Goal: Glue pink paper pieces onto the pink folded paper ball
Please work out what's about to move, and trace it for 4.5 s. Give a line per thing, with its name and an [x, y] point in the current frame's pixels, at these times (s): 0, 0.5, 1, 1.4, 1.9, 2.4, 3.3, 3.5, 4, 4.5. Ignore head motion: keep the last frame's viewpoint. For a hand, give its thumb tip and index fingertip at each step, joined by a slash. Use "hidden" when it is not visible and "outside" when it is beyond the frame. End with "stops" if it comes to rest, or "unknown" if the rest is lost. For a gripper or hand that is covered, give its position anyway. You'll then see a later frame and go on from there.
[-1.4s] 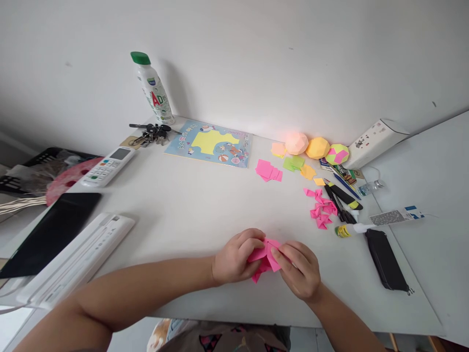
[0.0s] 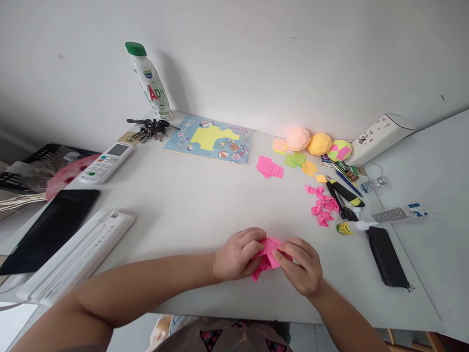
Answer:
left hand: [263, 254]/[266, 254] [261, 252]/[266, 253] [264, 252]/[268, 234] [260, 246]/[266, 242] [256, 245]/[265, 245] [256, 244]/[266, 245] [259, 251]/[267, 248] stops

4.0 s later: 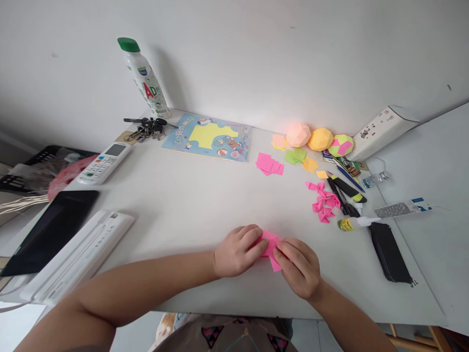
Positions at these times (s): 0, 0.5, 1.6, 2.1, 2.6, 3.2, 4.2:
pink folded paper ball: [270, 248] [271, 249] [269, 249] [272, 256] [271, 255] [270, 254] [270, 259]
left hand: [260, 247]/[267, 244] [260, 247]/[267, 244] [256, 242]/[261, 237] [260, 254]/[267, 250] [261, 253]/[267, 249] [261, 249]/[267, 246] [263, 260]/[269, 244]
right hand: [284, 255]/[273, 254] [281, 255]/[273, 256] [274, 251]/[278, 242] [283, 256]/[279, 249] [281, 254]/[278, 251] [283, 251]/[276, 253] [282, 263]/[277, 258]

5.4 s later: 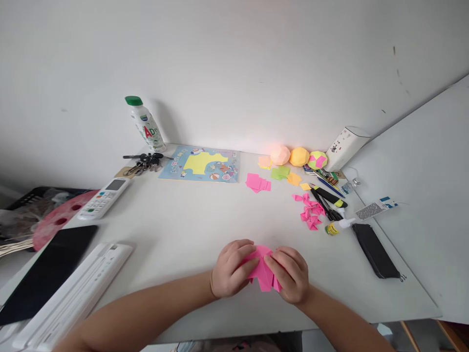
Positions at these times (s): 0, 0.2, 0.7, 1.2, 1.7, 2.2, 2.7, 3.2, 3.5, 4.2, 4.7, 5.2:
pink folded paper ball: [263, 268] [263, 268] [277, 263] [262, 239] [266, 245] [273, 246] [275, 247] [272, 254] [272, 255] [274, 251] [269, 253] [269, 261]
left hand: [253, 269]/[257, 264] [254, 265]/[259, 262] [255, 289]/[277, 240] [252, 234]/[263, 226] [255, 249]/[258, 225] [250, 226]/[248, 236] [248, 223]/[237, 249] [253, 227]/[251, 240] [258, 236]/[250, 245] [254, 236]/[266, 233] [256, 246]/[264, 241] [253, 267]/[260, 254]
right hand: [278, 266]/[265, 258] [277, 266]/[264, 257] [283, 250]/[277, 250] [283, 232]/[280, 223] [281, 248]/[268, 231] [285, 238]/[277, 224] [287, 242]/[279, 227] [283, 252]/[276, 239] [282, 252]/[275, 239] [285, 238]/[279, 227] [284, 246]/[272, 226] [278, 247]/[270, 237]

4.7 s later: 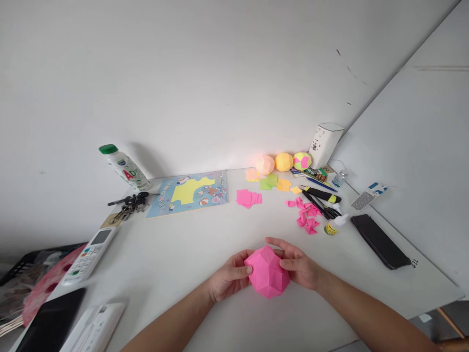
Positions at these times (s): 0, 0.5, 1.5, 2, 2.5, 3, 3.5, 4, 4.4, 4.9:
pink folded paper ball: [267, 273] [269, 281] [268, 268] [266, 271] [267, 272] [261, 264] [257, 257] [259, 265] [263, 269] [264, 270]
left hand: [253, 268]/[261, 259] [253, 293]/[260, 275] [251, 260]/[262, 253] [252, 260]/[260, 252] [250, 259]/[258, 260] [246, 254]/[254, 255] [236, 240]/[253, 244] [244, 248]/[255, 251] [251, 266]/[257, 275] [255, 275]/[257, 275]
right hand: [281, 261]/[267, 241] [276, 263]/[267, 254] [275, 244]/[268, 247] [274, 246]/[268, 244] [274, 246]/[269, 244] [274, 272]/[264, 241] [275, 249]/[266, 241] [277, 262]/[271, 246] [280, 265]/[271, 263] [275, 268]/[268, 266]

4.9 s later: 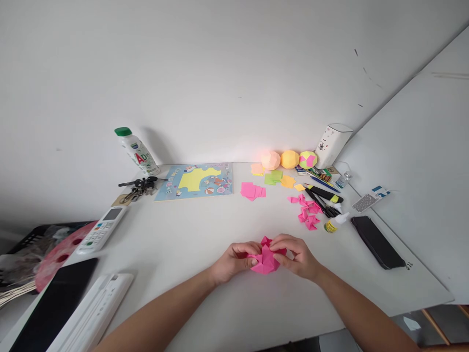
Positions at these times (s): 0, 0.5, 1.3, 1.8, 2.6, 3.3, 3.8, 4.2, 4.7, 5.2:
pink folded paper ball: [266, 257] [263, 250] [262, 255] [259, 252] [257, 257] stops
small glue bottle with yellow label: [336, 223] [338, 222] [299, 207] [270, 224] [264, 229] stops
left hand: [257, 261]/[258, 261] [252, 243]/[252, 249] [251, 246]/[255, 250] [249, 241]/[251, 246] stops
right hand: [276, 256]/[270, 254] [344, 221]/[360, 206] [298, 218]/[302, 198] [268, 222]/[276, 216] [263, 223]/[269, 217] stops

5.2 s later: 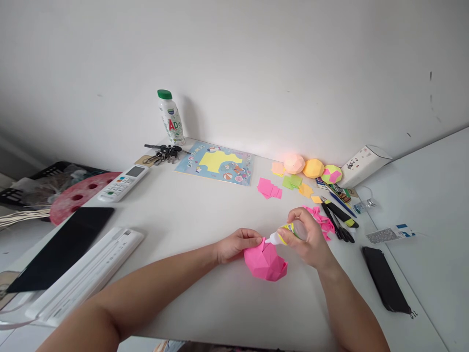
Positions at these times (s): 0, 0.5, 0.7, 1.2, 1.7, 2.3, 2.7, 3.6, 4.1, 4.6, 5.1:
pink folded paper ball: [265, 261] [265, 260] [264, 261] [264, 260] [265, 260] [264, 260] [264, 261] [265, 260] [265, 266] [270, 272] [269, 275]
small glue bottle with yellow label: [282, 235] [283, 235] [282, 236] [283, 233] [284, 232] [284, 236] [284, 235] [321, 205] [311, 225] stops
left hand: [262, 240]/[264, 245] [262, 240]/[263, 245] [262, 240]/[263, 245] [261, 239]/[263, 245] [261, 240]/[262, 245] [262, 239]/[262, 245] [262, 239]/[261, 245] [260, 242]/[259, 249] [261, 248]/[260, 253] [268, 255]/[269, 261] [266, 258]/[270, 264]
right hand: [282, 228]/[290, 225] [282, 227]/[289, 225] [282, 228]/[290, 226] [283, 227]/[290, 224] [283, 225]/[291, 222] [280, 231]/[288, 226] [280, 231]/[288, 227] [335, 204]/[315, 207] [299, 227]/[305, 220] [281, 256]/[275, 247] [276, 265]/[275, 265]

